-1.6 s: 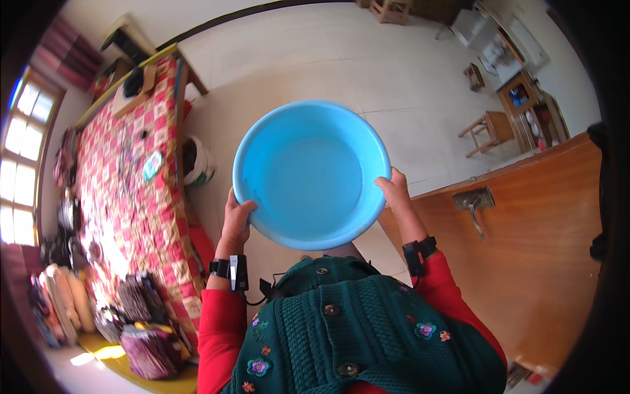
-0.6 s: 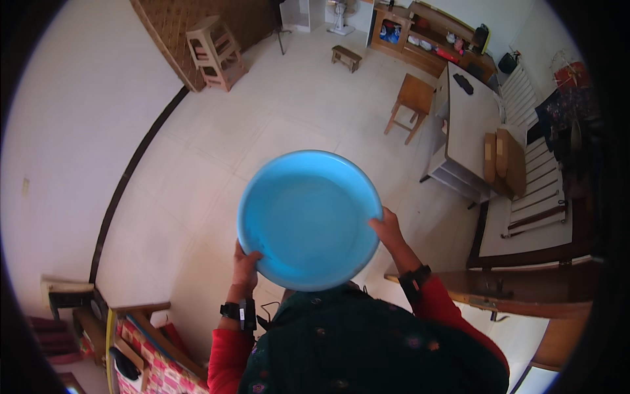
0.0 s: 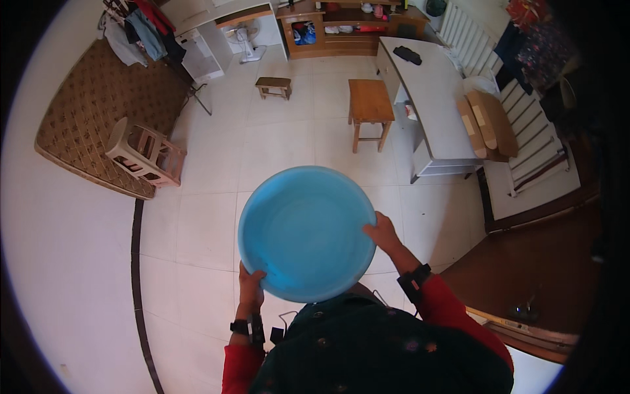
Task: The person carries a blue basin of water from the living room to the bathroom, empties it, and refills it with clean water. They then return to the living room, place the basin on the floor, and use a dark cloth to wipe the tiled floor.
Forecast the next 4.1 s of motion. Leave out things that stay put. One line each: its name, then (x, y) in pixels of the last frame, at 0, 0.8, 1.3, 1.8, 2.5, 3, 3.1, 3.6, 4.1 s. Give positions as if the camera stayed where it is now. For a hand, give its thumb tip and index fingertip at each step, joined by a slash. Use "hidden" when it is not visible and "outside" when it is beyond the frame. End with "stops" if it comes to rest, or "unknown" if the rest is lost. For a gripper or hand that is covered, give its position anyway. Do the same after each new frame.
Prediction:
blue plastic basin: (307, 233) (313, 119) (335, 93) (355, 85) (372, 104) stops
left hand: (263, 274)/(254, 253) (266, 120)/(270, 111) (293, 92)/(296, 87) (317, 75)/(321, 73) (342, 88)/(345, 87) (345, 88)/(347, 87) (344, 88)/(347, 86) (346, 82)/(347, 86) (338, 87)/(342, 95)
right hand: (366, 223)/(367, 215) (357, 134)/(362, 135) (374, 104)/(378, 106) (387, 99)/(392, 103) (396, 124)/(401, 130) (394, 124)/(398, 130) (392, 124)/(397, 130) (396, 124)/(398, 133) (407, 133)/(400, 141)

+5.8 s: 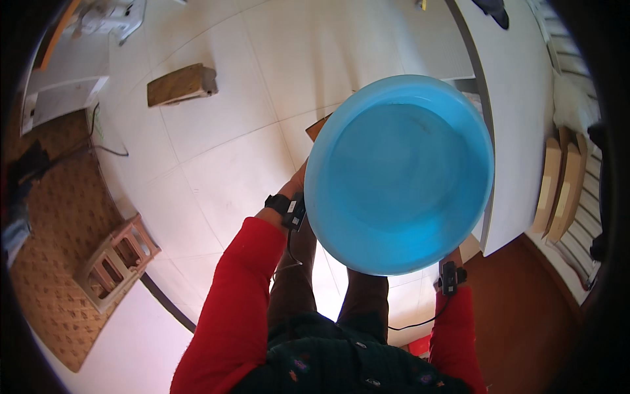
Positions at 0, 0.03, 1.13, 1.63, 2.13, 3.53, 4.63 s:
blue plastic basin: (399, 174) (394, 174) (200, 187) (193, 191) (183, 201) stops
orange wooden stool: (317, 129) (310, 130) hidden hidden (228, 136) (228, 136) hidden
dark grey and blue cloth: (492, 11) (492, 11) (492, 11) (492, 11) (492, 11) (436, 4) (195, 194)
left hand: (340, 157)/(341, 150) (332, 158)/(335, 152) (205, 225)/(217, 213) (196, 232)/(207, 219) (187, 279)/(200, 266) (305, 264)/(300, 255) (244, 232)/(230, 229)
right hand: (453, 224)/(445, 218) (453, 222)/(445, 215) (281, 150)/(278, 146) (273, 153)/(276, 146) (455, 138)/(453, 133) (456, 18)/(447, 13) (206, 171)/(184, 175)

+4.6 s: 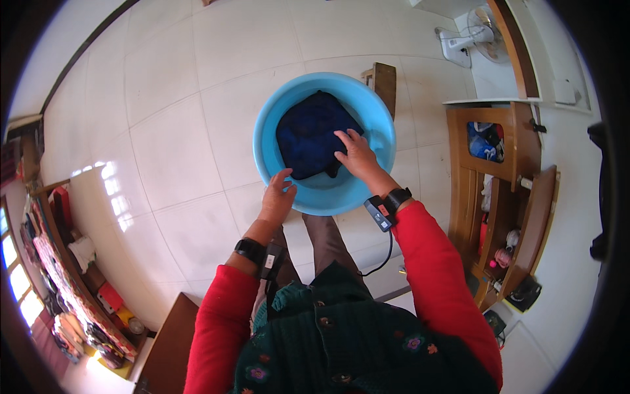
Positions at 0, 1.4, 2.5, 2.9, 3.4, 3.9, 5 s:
dark grey and blue cloth: (317, 135) (333, 162) (324, 147) (329, 154) (310, 165) (328, 160) (310, 159)
left hand: (293, 187)/(290, 170) (330, 169)/(322, 161) (327, 164)/(324, 156) (308, 158)/(298, 162) (298, 147)/(314, 150) (324, 163)/(325, 153) (329, 171)/(328, 161)
right hand: (337, 156)/(337, 134) (334, 144)/(332, 133) (326, 155)/(321, 145) (348, 128)/(357, 115) (320, 177)/(316, 173) (328, 134)/(326, 134) (310, 167)/(311, 155)

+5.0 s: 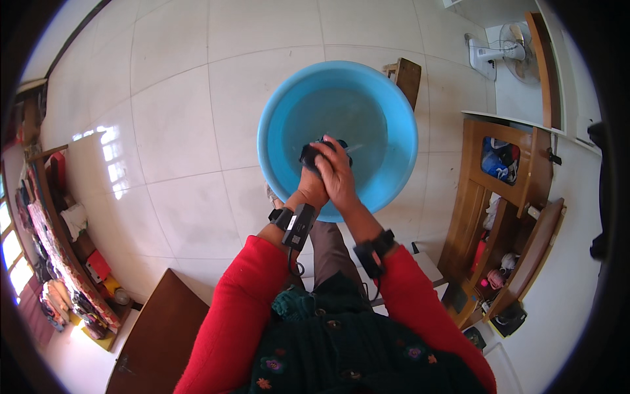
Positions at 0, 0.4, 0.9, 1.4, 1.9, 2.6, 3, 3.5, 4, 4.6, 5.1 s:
dark grey and blue cloth: (317, 156) (342, 140) (326, 154) (334, 156) (354, 160) (363, 159) (363, 135) (360, 158) (366, 169) (391, 156) (394, 172)
left hand: (336, 170)/(336, 158) (325, 152)/(318, 152) (313, 142)/(327, 150) (338, 162)/(338, 149) (341, 181)/(343, 154) (371, 190)/(370, 178) (368, 165)/(357, 154) (361, 174)/(358, 175) (365, 179)/(357, 171) (390, 189)/(355, 129) (381, 124)/(376, 107)
right hand: (315, 165)/(319, 152) (353, 125)/(361, 114) (334, 166)/(334, 157) (337, 143)/(334, 134) (370, 139)/(359, 131) (371, 149)/(355, 128) (362, 125)/(360, 116) (388, 133)/(378, 113) (377, 135)/(368, 130) (389, 126)/(395, 119) (431, 154)/(430, 142)

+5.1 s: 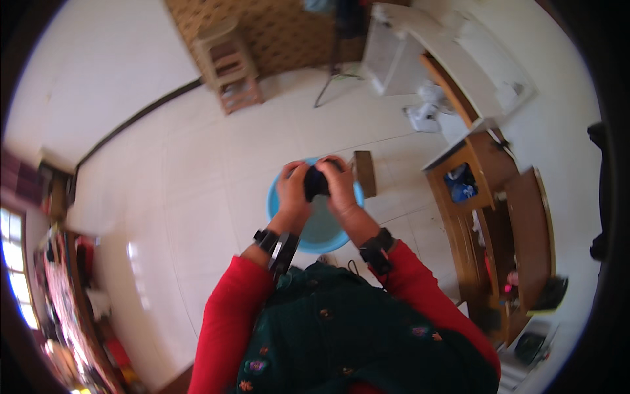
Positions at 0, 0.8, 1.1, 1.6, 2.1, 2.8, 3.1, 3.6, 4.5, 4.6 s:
dark grey and blue cloth: (315, 181) (304, 178) (313, 176) (329, 183) (329, 186) (328, 189) (338, 189) (339, 198) (288, 212) (278, 209)
left hand: (302, 165)/(302, 162) (291, 156)/(310, 162) (303, 158)/(303, 153) (338, 174)/(337, 167) (339, 199)/(339, 194) (350, 216)/(348, 212) (359, 212)/(357, 211) (360, 218)/(359, 218) (313, 245)/(311, 243) (300, 242)/(299, 241)
right hand: (320, 165)/(320, 162) (307, 174)/(309, 169) (320, 159)/(315, 164) (329, 162)/(318, 163) (304, 176)/(292, 183) (300, 193)/(302, 199) (311, 192)/(313, 197) (316, 198)/(319, 202) (267, 200)/(272, 205) (262, 192)/(267, 197)

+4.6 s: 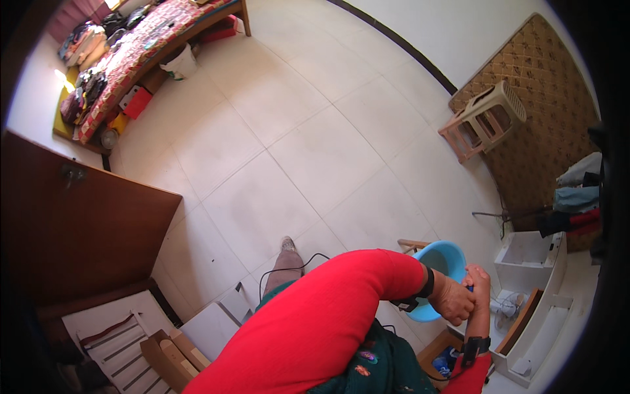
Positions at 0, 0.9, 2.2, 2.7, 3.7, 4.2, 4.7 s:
dark grey and blue cloth: (469, 289) (505, 282) (490, 315) (471, 288) (404, 210) (305, 131) (320, 106)
left hand: (453, 317)/(455, 316) (512, 269)/(498, 272) (472, 344)/(471, 338) (461, 340)/(461, 336) (402, 192)/(395, 193) (297, 121)/(311, 135) (235, 119)/(235, 123)
right hand: (472, 267)/(468, 272) (523, 277)/(526, 271) (497, 297)/(491, 301) (481, 297)/(476, 303) (424, 228)/(423, 212) (303, 151)/(313, 122) (320, 108)/(323, 103)

